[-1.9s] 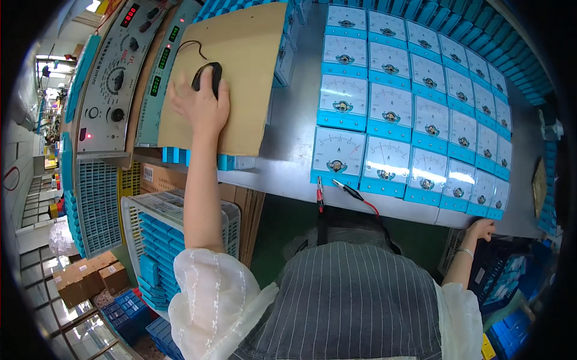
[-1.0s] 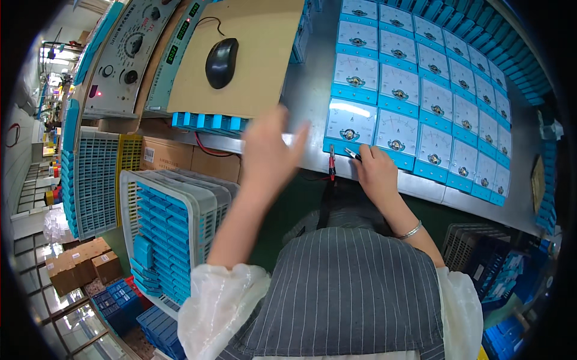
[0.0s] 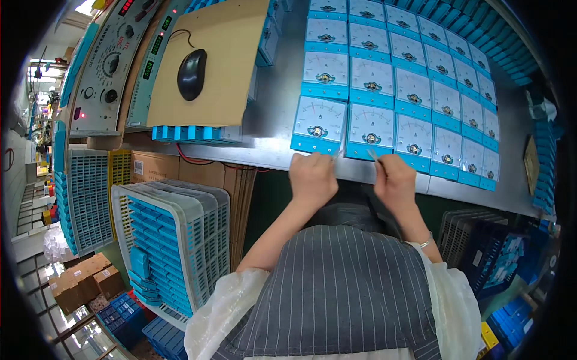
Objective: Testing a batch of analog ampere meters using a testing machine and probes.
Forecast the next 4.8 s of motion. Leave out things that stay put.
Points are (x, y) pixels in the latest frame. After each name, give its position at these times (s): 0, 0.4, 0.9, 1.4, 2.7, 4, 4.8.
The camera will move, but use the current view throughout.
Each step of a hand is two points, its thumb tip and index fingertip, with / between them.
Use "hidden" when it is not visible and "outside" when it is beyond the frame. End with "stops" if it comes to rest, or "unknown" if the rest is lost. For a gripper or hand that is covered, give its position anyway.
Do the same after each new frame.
red alligator clip probe: (334, 158) (348, 155) (345, 161) (345, 161) (345, 161) (344, 163) (275, 128)
black alligator clip probe: (375, 157) (379, 162) (379, 155) (376, 156) (375, 156) (377, 160) (430, 151)
black computer mouse: (191, 74) (191, 74) (191, 74) (196, 58) (193, 60) (188, 74) (188, 74)
left hand: (331, 164)/(328, 169) (340, 167)/(340, 169) (296, 121)/(285, 111) (204, 57)/(184, 41) (202, 61)/(194, 47) (352, 169)/(341, 165) (277, 131)/(276, 131)
right hand: (378, 165)/(382, 167) (381, 170)/(384, 171) (379, 163)/(384, 161) (376, 163)/(382, 161) (375, 165)/(379, 161) (375, 165)/(381, 163) (423, 155)/(425, 150)

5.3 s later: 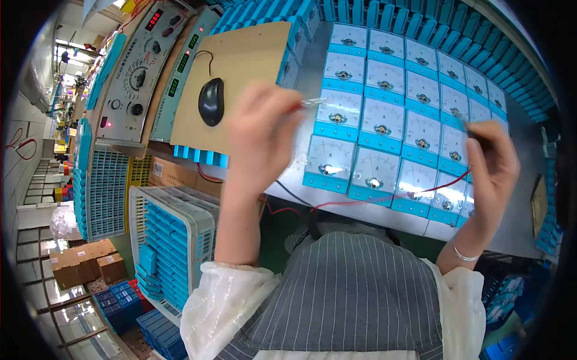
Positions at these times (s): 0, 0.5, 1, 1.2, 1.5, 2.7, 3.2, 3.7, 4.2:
red alligator clip probe: (300, 105) (309, 131) (308, 131) (302, 130) stops
black alligator clip probe: (469, 130) (360, 133) (345, 138) (342, 136) (341, 136) (346, 137) stops
black computer mouse: (211, 102) (211, 102) (211, 102) (211, 102) (203, 100) (205, 80) (204, 81) (200, 81) (199, 81)
left hand: (293, 111)/(297, 104) (303, 132)/(305, 130) (306, 132)/(307, 125) (299, 147)/(301, 131) (216, 97)/(198, 80) (212, 81)/(207, 68) (211, 83)/(204, 67) (205, 86)/(199, 69) (293, 130)/(295, 108)
right hand: (469, 140)/(470, 129) (359, 138)/(362, 134) (353, 142)/(352, 141) (351, 141)/(350, 139) (345, 142)/(348, 138) (351, 142)/(354, 138) stops

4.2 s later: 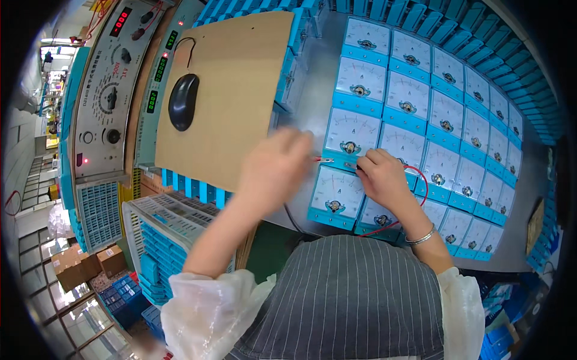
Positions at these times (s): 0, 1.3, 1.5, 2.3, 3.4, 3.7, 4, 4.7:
red alligator clip probe: (317, 159) (370, 165) (370, 167) (364, 163) stops
black alligator clip probe: (356, 166) (409, 179) (400, 177) (399, 173) (399, 176) (397, 175) stops
black computer mouse: (183, 102) (183, 102) (183, 102) (183, 102) (191, 88) (195, 77) (194, 77) (188, 82)
left hand: (302, 163)/(306, 140) (359, 166)/(360, 167) (359, 166)/(358, 167) (195, 78)/(182, 64) (194, 94)/(184, 69) (199, 82)/(190, 64) (201, 82)/(188, 61) (190, 78)/(179, 64)
right hand: (361, 173)/(364, 169) (414, 184)/(414, 183) (408, 183)/(406, 180) (403, 178)/(406, 176) (403, 181)/(407, 178) (402, 179)/(404, 178) stops

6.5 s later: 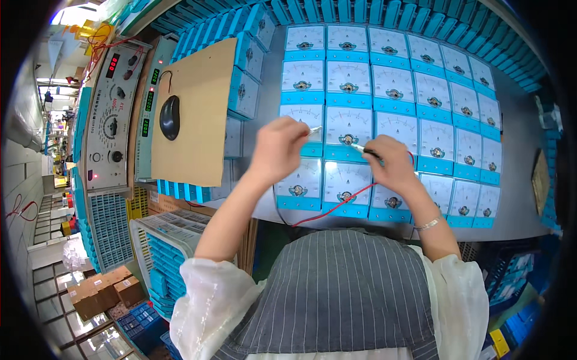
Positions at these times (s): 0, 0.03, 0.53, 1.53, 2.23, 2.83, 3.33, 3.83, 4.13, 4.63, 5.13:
red alligator clip probe: (309, 131) (301, 130) (452, 194) (371, 152) (364, 151) (364, 151) (364, 151) (364, 151) (364, 151) (364, 151) (367, 157)
black alligator clip probe: (367, 151) (374, 149) (540, 202) (403, 157) (398, 156) stops
left hand: (301, 140)/(306, 136) (296, 135)/(300, 130) (443, 200)/(447, 193) (359, 156)/(364, 150) (175, 117)/(156, 108) (178, 114)/(154, 101) (175, 116)/(166, 105) (173, 110)/(156, 99) (173, 117)/(163, 108) (289, 128)/(281, 107) (363, 161)/(365, 156)
right hand: (368, 157)/(368, 152) (371, 156)/(371, 151) (544, 205)/(541, 192) (409, 162)/(409, 158) (405, 161)/(406, 156) stops

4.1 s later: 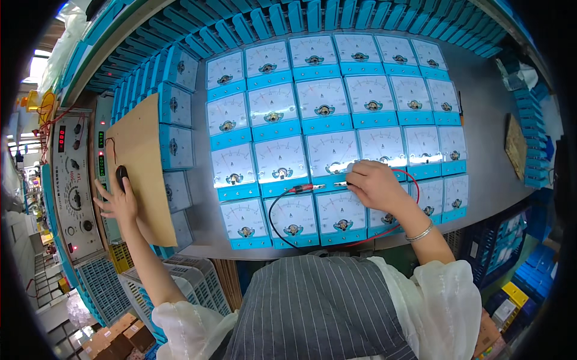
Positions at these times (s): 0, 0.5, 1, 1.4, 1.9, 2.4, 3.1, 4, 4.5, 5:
red alligator clip probe: (305, 188) (305, 188) (312, 190) (327, 187) (365, 178) (365, 180) (360, 183) stops
black alligator clip probe: (345, 184) (351, 184) (348, 182) (351, 183) (407, 174) (391, 175) (412, 186) (396, 173) (391, 174) (390, 175)
black computer mouse: (122, 181) (127, 194) (127, 194) (127, 194) (127, 194) (127, 194) (123, 187) (127, 189) (122, 177) (124, 179)
left hand: (127, 179)/(117, 170) (227, 179)/(214, 159) (310, 193)/(311, 188) (313, 190)/(317, 186) (353, 182)/(357, 181) (353, 190)/(354, 181) (128, 186)/(109, 184) (133, 189)/(119, 177) (127, 174)/(113, 170) (121, 173)/(103, 172)
right hand: (353, 187)/(356, 185) (356, 188)/(355, 183) (354, 185)/(355, 181) (359, 184)/(357, 181) (416, 177)/(414, 172) (399, 178)/(398, 174) (413, 188)/(413, 183) (399, 179)/(400, 173) stops

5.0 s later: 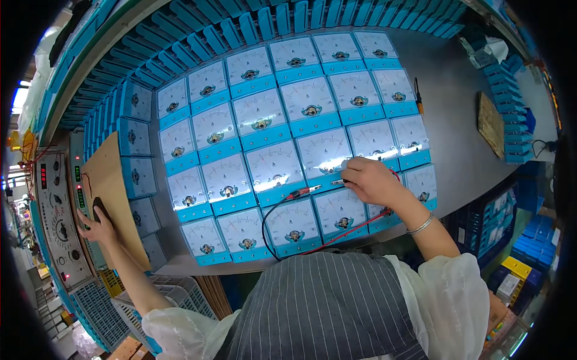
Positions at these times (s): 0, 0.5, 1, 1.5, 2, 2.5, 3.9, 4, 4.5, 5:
red alligator clip probe: (301, 193) (301, 193) (301, 193) (307, 197) (315, 193) (238, 228) (183, 348) (189, 336) (195, 287) (198, 272)
black alligator clip probe: (343, 182) (343, 181) (349, 181) (344, 182) (344, 181) (433, 162) hidden hidden hidden hidden
black computer mouse: (99, 211) (101, 209) (104, 233) stops
orange-handled screwdriver: (418, 98) (418, 98) (418, 98) (418, 98) (418, 98) (418, 98) (417, 101) (427, 102) (426, 85) (407, 43)
left hand: (96, 207)/(80, 207) (103, 201)/(94, 199) (149, 190)/(138, 179) (306, 198)/(301, 196) (309, 194)/(304, 194) (235, 210)/(247, 208) (189, 349)/(183, 331) (192, 337)/(184, 321) (203, 275)/(196, 272) (213, 261)/(204, 260)
right hand: (349, 185)/(350, 180) (349, 184)/(350, 181) (353, 186)/(352, 181) (352, 183)/(352, 181) (352, 184)/(353, 183) (437, 159)/(427, 156) (428, 118)/(426, 106) (432, 119)/(433, 105) (433, 88)/(432, 82) (418, 57)/(405, 48)

